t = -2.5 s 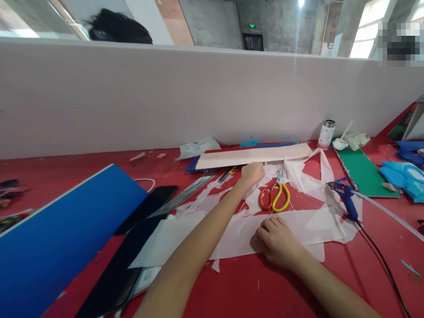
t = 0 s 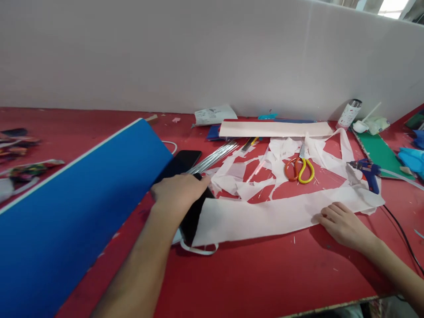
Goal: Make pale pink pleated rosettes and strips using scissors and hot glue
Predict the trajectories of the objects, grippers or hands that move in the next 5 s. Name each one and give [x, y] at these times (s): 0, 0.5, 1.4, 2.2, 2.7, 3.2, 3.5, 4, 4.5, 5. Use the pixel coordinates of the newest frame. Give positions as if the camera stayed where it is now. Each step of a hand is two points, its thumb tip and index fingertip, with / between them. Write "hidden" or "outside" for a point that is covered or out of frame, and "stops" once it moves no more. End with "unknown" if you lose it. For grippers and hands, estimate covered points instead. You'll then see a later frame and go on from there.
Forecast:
long pale pink fabric strip: [285, 216] [290, 234] [289, 235] [293, 233] [293, 233] [297, 234] [298, 236] [293, 246] [306, 242] [311, 232]
large black smartphone: [193, 212] [207, 207] [231, 199] [234, 205] [193, 202] [192, 205] [193, 205] [189, 199] stops
white power bank with cable: [178, 236] [178, 236] [178, 236] [178, 236] [203, 220] [205, 220] [203, 226] [176, 233] stops
right hand: [324, 220]/[318, 222] [337, 229]/[330, 231] [335, 235]/[330, 236] [335, 236]/[329, 235] [335, 236]/[329, 235] [337, 240]/[332, 239] [340, 242]/[335, 242] [339, 239]/[333, 231] [325, 211]/[325, 211] [355, 210]/[350, 213]

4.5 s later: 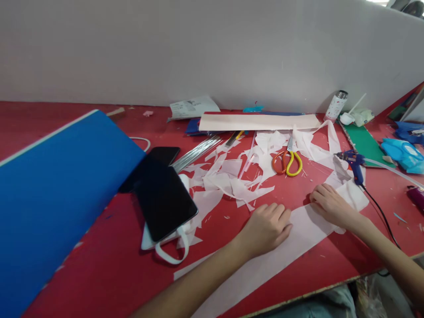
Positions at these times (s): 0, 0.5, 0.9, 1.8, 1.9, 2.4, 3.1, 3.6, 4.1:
long pale pink fabric strip: [295, 234] [300, 224] [322, 212] [322, 210] [325, 209] [325, 201] [312, 220] [306, 224] [306, 233]
left hand: [290, 223]/[286, 218] [287, 220]/[284, 213] [274, 204]/[272, 205] [269, 200]/[275, 190] [266, 197]/[271, 183] [258, 185]/[257, 169] [280, 212]/[288, 197] [279, 217]/[292, 211] [280, 220]/[293, 207]
right hand: [313, 202]/[313, 203] [341, 200]/[337, 203] [353, 190]/[351, 191] [299, 194]/[299, 200] [302, 191]/[306, 197] [303, 175]/[304, 178] [300, 185]/[305, 192] stops

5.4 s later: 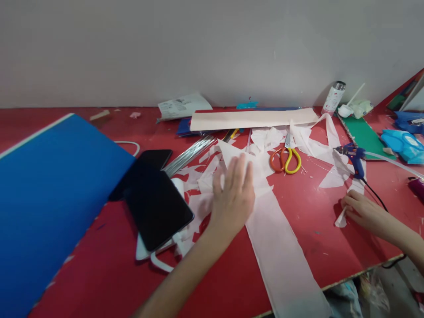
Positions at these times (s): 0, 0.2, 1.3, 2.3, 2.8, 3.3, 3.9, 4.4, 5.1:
pale pink fabric petal: [342, 218] [321, 209] [290, 203] [277, 206] [273, 200] [275, 200] [274, 200] [275, 206] [280, 206]
pale pink fabric petal: [356, 187] [356, 187] [332, 192] [289, 191] [290, 202] [291, 206] [292, 208] [292, 208] [290, 215]
left hand: [251, 186]/[255, 164] [292, 220]/[297, 202] [279, 202]/[280, 206] [266, 194]/[268, 185] [261, 195]/[267, 182] [263, 195]/[266, 182] [257, 197]/[267, 199] [264, 191]/[267, 196] [269, 196]/[272, 185]
right hand: [346, 208]/[343, 212] [331, 210]/[328, 212] [331, 201]/[332, 206] [293, 194]/[297, 196] [282, 188]/[279, 195] [281, 189]/[277, 198] [281, 191]/[272, 200] [281, 189]/[277, 197] [279, 191]/[268, 201]

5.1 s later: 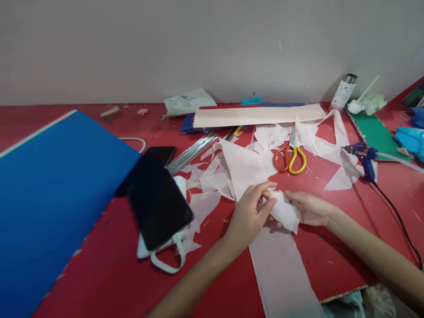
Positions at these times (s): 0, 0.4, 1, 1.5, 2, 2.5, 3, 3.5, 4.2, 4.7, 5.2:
long pale pink fabric strip: [272, 238] [272, 238] [272, 238] [272, 238] [272, 238] [255, 211] [270, 229] [273, 235] [277, 241] stops
pale pink fabric petal: [283, 210] [286, 213] [259, 194] [209, 176] [174, 170] stops
pale pink fabric petal: [293, 220] [296, 222] [288, 212] [288, 211] [287, 214] [287, 215] [294, 221] [295, 221] [290, 219] stops
left hand: [271, 198]/[275, 186] [275, 198]/[280, 188] [247, 183]/[252, 176] [195, 166]/[200, 163] [237, 184]/[236, 174] [241, 189]/[246, 175] [268, 209]/[279, 187] [275, 216]/[285, 198] [261, 186]/[272, 183] [213, 182]/[217, 173] [203, 184]/[205, 182]
right hand: [282, 193]/[271, 202] [281, 194]/[270, 207] [283, 191]/[267, 208] [282, 196]/[268, 204] [282, 198]/[266, 206] [281, 198]/[267, 206] [294, 208]/[275, 220] [295, 206]/[278, 220] [289, 204]/[273, 217] [288, 206]/[271, 217] [288, 208]/[270, 220]

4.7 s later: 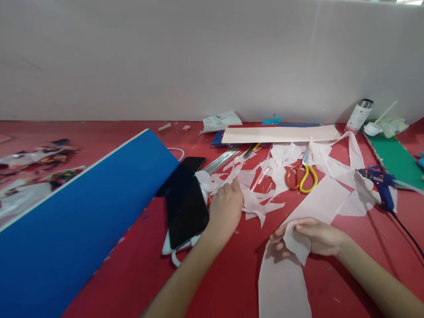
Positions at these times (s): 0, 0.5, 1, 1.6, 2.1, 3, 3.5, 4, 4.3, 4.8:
pale pink fabric petal: [205, 180] [203, 177] [204, 176] [205, 177] [225, 182] [246, 185] [300, 237] [298, 231] [297, 229] [301, 230]
pale pink fabric petal: [297, 242] [297, 243] [296, 243] [296, 243] [296, 242] [295, 238] [299, 221] [301, 240] [301, 239] [301, 244]
left hand: [231, 193]/[236, 185] [223, 194]/[225, 192] [224, 193]/[225, 190] [228, 191]/[228, 187] [232, 187]/[230, 191] [238, 174]/[241, 170] [288, 211]/[293, 207] [288, 212]/[295, 211] [275, 217]/[291, 217] [283, 213]/[292, 219]
right hand: [296, 227]/[279, 235] [295, 228]/[277, 238] [295, 229]/[277, 238] [295, 229]/[277, 238] [295, 229]/[278, 239] [294, 221]/[278, 225] [299, 206]/[282, 215] stops

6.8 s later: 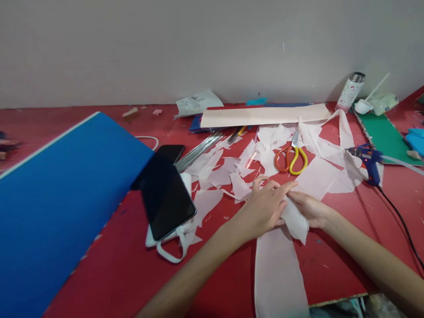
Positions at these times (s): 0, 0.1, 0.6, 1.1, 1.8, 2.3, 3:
pale pink fabric petal: [293, 217] [293, 217] [268, 174] hidden hidden hidden hidden
pale pink fabric petal: [299, 228] [299, 228] [294, 217] stops
left hand: [283, 202]/[298, 183] [283, 201]/[298, 184] [248, 171]/[253, 162] [197, 160]/[200, 151] [298, 149]/[294, 149] [303, 144]/[302, 143] [303, 143]/[303, 143]
right hand: [282, 191]/[275, 200] [282, 191]/[274, 199] [284, 189]/[267, 199] [284, 190]/[268, 200] [284, 191]/[267, 205] [282, 193]/[272, 208] [282, 195]/[270, 208]

